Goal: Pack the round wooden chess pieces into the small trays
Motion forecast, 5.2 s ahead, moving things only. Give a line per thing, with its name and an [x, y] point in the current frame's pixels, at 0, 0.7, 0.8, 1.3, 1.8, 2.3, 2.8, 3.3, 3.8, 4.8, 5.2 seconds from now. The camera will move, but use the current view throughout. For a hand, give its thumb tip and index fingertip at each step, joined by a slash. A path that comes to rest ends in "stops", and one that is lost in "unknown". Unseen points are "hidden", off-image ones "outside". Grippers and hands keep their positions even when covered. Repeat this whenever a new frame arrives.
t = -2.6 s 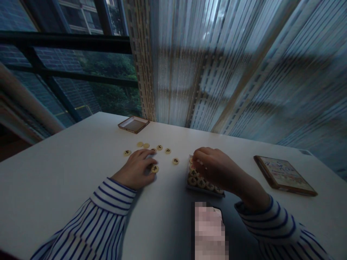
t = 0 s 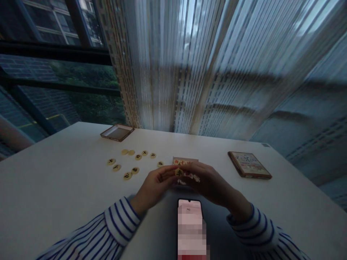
round wooden chess piece with black character: [179, 172] [187, 165] [187, 165] [186, 166] [185, 166] [186, 168] hidden hidden hidden hidden hidden
left hand: [180, 178]/[181, 169] [169, 166]/[169, 166] [169, 167]/[170, 167] [168, 171]/[171, 170] [173, 177]/[176, 170] [173, 179]/[176, 172] [174, 183]/[177, 174] stops
right hand: [182, 180]/[177, 170] [188, 170]/[185, 165] [188, 171]/[185, 165] [187, 172]/[183, 169] [187, 172]/[184, 166] [186, 173]/[184, 170] [186, 173]/[184, 173] [186, 175]/[184, 174] stops

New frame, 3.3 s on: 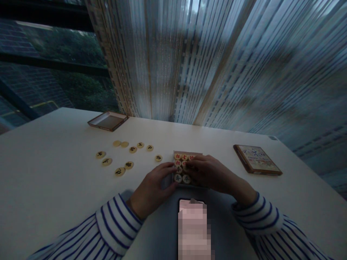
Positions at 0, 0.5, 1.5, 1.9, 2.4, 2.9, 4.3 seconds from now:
right hand: [188, 171]/[185, 170] [189, 172]/[184, 170] [189, 172]/[184, 170] [191, 172]/[186, 170] [190, 172]/[186, 171] [194, 164]/[192, 165] [206, 188]/[202, 170]

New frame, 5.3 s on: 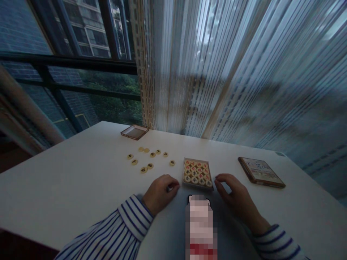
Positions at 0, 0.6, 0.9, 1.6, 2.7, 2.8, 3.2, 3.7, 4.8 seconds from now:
left hand: [176, 186]/[178, 188] [171, 189]/[171, 190] [166, 187]/[167, 186] [139, 149]/[139, 147] [130, 145]/[132, 147] stops
right hand: [217, 182]/[215, 183] [209, 180]/[208, 180] [200, 176]/[199, 177] [181, 156]/[180, 157] [144, 151]/[147, 149] [144, 151]/[147, 150] [148, 150]/[146, 147] [149, 150]/[149, 147] [146, 149]/[147, 145]

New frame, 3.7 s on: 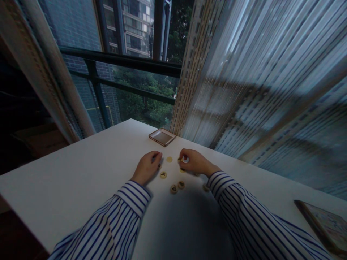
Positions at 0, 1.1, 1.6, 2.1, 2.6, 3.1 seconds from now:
round wooden chess piece with black character: [181, 160] [178, 159] [176, 156] [178, 166] [188, 179] [215, 194]
left hand: [162, 154]/[162, 155] [161, 154]/[162, 155] [165, 154]/[166, 154] [176, 162]/[177, 163] [186, 176]/[187, 176] [211, 194]/[208, 191]
right hand: [181, 163]/[180, 159] [176, 161]/[177, 156] [174, 160]/[175, 155] [174, 172]/[175, 164] [182, 185]/[187, 178] [212, 200]/[211, 195]

